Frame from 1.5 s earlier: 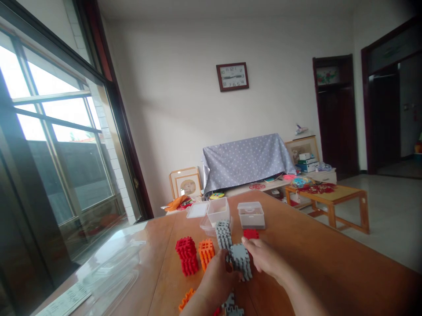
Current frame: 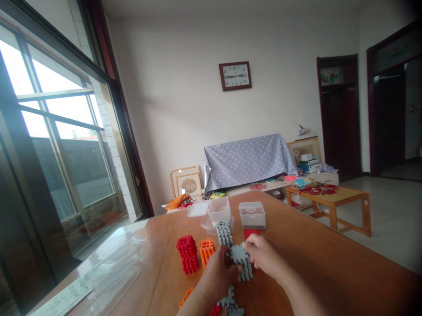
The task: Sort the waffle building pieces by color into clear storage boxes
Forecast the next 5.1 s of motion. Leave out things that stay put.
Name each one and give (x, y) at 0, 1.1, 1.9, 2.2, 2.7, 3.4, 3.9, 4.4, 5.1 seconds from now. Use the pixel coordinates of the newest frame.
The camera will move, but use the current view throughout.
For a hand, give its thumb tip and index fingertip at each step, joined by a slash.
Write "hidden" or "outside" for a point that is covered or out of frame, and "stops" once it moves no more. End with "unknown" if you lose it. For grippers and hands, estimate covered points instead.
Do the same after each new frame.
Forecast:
gray lattice waffle piece: (228, 297) (228, 297) (227, 295) (213, 268) (210, 260) (203, 256) (204, 255) (219, 224) (214, 229)
left hand: (240, 270)/(234, 254) (221, 307)/(224, 286) (218, 305)/(219, 283) (210, 273)/(205, 266) (207, 265)/(203, 265) (202, 265)/(198, 269) (203, 263)/(203, 266) (196, 259)/(196, 264) (191, 261)/(194, 266)
right hand: (243, 243)/(247, 251) (228, 251)/(231, 263) (213, 265)/(217, 276) (219, 254)/(220, 263) (216, 267)/(216, 250) (212, 268)/(213, 246) (216, 263)/(213, 244) (227, 226)/(226, 219) (230, 281)/(229, 279)

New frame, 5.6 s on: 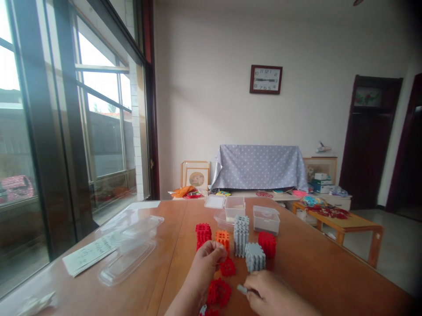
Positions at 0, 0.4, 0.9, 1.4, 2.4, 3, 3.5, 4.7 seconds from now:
gray lattice waffle piece: (243, 281) (240, 267) (236, 257) (242, 216) (242, 219) stops
red lattice waffle piece: (222, 292) (222, 292) (222, 292) (222, 292) (208, 291) (212, 270) (224, 246) (205, 226)
left hand: (227, 246)/(223, 253) (236, 255)/(235, 260) (229, 248)/(226, 254) (215, 238)/(212, 245) (202, 259)/(202, 260) (207, 253)/(205, 264) (220, 260)/(219, 244) (208, 228)/(199, 230)

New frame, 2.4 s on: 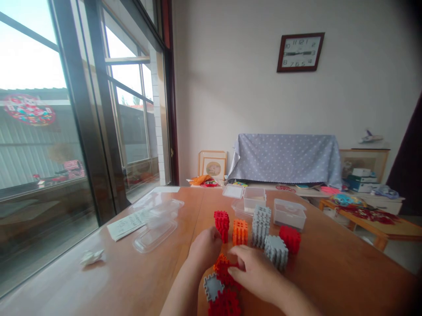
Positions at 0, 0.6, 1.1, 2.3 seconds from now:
red lattice waffle piece: (226, 272) (230, 254) (244, 234) (225, 212)
left hand: (220, 243)/(220, 244) (225, 238)/(223, 247) (238, 246)/(238, 231) (226, 215)/(217, 216)
right hand: (234, 269)/(231, 261) (235, 249)/(236, 262) unknown

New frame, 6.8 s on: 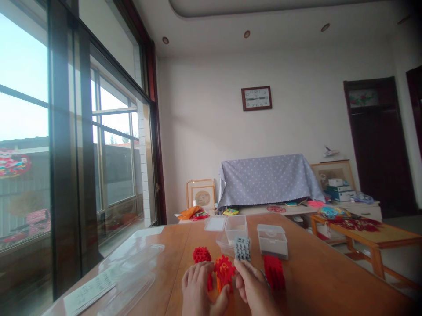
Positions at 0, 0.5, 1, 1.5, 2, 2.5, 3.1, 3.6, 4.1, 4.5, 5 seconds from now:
red lattice waffle piece: (224, 269) (198, 249) (199, 249) (201, 253) stops
red lattice waffle piece: hidden outside outside outside outside outside outside (219, 309) (216, 283) (215, 282) (203, 272)
left hand: (221, 285)/(216, 269) (199, 257)/(191, 255) (201, 254)/(193, 256) (207, 260)/(194, 249) (208, 260)/(199, 247) (197, 270)/(195, 264) (200, 314)/(207, 310) (206, 312)/(212, 306) (210, 307)/(210, 279) (210, 306)/(210, 277) (200, 290)/(200, 270)
right hand: (235, 258)/(238, 280) (238, 262)/(234, 278) (240, 260)/(236, 275) (239, 260)/(240, 279) (239, 260)/(241, 282) (233, 267)/(235, 286) outside (228, 304)/(219, 302) (222, 280)/(223, 271) (222, 280)/(222, 272) (223, 275)/(225, 267)

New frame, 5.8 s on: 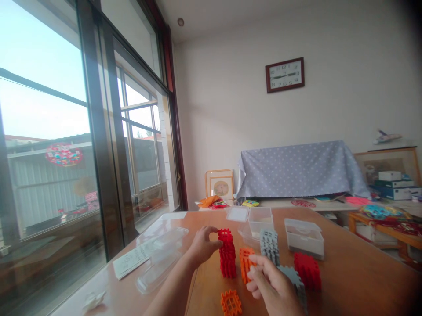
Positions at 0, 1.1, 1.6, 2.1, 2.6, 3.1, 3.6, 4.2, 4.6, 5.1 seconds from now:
red lattice waffle piece: hidden outside (239, 276) (240, 271) (238, 268) (239, 265) (240, 265) (238, 263) (225, 247) (223, 234)
left hand: (220, 243)/(218, 232) (224, 303)/(230, 300) (235, 277)/(237, 272) (237, 293)/(240, 266) (232, 285)/(234, 259) (234, 277)/(231, 257) (233, 278)/(232, 259) (231, 277)/(232, 256) (219, 261)/(218, 246) (218, 240)/(216, 232)
right hand: (252, 265)/(248, 261) outside (243, 279)/(237, 268) (245, 275)/(243, 268) (246, 266)/(246, 271) (249, 262)/(250, 275) (249, 262)/(253, 276) (250, 265)/(250, 277) (249, 265)/(246, 274) (248, 266)/(249, 281)

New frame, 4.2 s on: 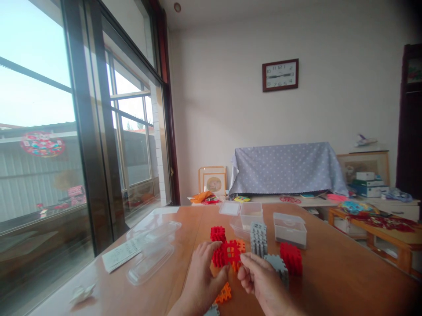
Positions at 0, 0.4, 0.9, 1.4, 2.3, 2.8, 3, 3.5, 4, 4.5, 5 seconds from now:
red lattice waffle piece: (230, 253) (218, 238) (216, 227) stops
solid red waffle piece: hidden hidden hidden hidden outside (230, 263) (231, 268) (237, 274) (272, 235) (294, 242) (290, 246)
left hand: (223, 266)/(224, 247) (212, 252)/(211, 238) (211, 233)/(209, 226) (204, 244)/(203, 237) (215, 270)/(219, 268) (224, 259)/(225, 266) (224, 260)/(225, 267) (230, 264)/(230, 271) (221, 252)/(221, 261) (223, 254)/(221, 265) (225, 254)/(222, 264)
right hand: (241, 254)/(240, 266) (239, 255)/(237, 263) (239, 256)/(239, 269) (238, 263)/(238, 275) outside (238, 262)/(234, 260) (238, 279)/(233, 247) (239, 292)/(231, 258) (272, 243)/(269, 226) (295, 249)/(293, 236) (295, 254)/(293, 239)

